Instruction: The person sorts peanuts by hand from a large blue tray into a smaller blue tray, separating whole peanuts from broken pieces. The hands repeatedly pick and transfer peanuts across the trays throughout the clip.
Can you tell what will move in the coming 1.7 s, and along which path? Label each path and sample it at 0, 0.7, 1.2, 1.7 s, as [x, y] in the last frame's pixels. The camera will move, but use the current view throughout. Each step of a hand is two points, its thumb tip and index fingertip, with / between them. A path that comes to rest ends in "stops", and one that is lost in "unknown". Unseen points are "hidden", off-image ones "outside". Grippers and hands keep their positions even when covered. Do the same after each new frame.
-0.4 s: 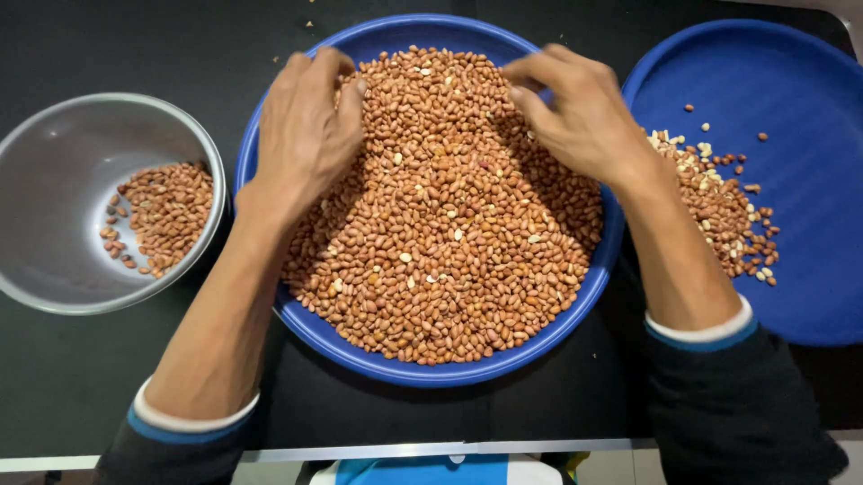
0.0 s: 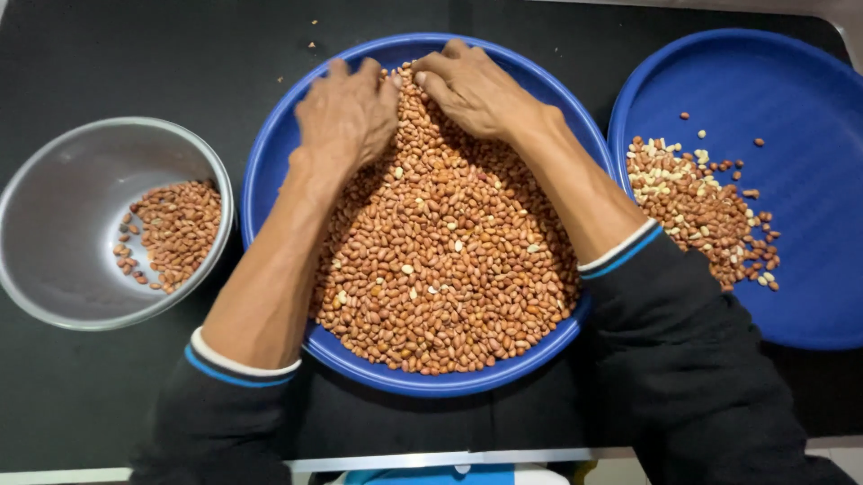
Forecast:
large pile of red-skinned peanuts: [438, 236] [430, 219] [437, 203] [437, 203]
left hand: [396, 73]/[374, 83] [429, 162]/[438, 172] [373, 211]/[383, 203] [360, 192]/[363, 190]
right hand: [420, 73]/[411, 73] [450, 156]/[443, 166] [523, 209]/[510, 196] [530, 207]/[517, 191]

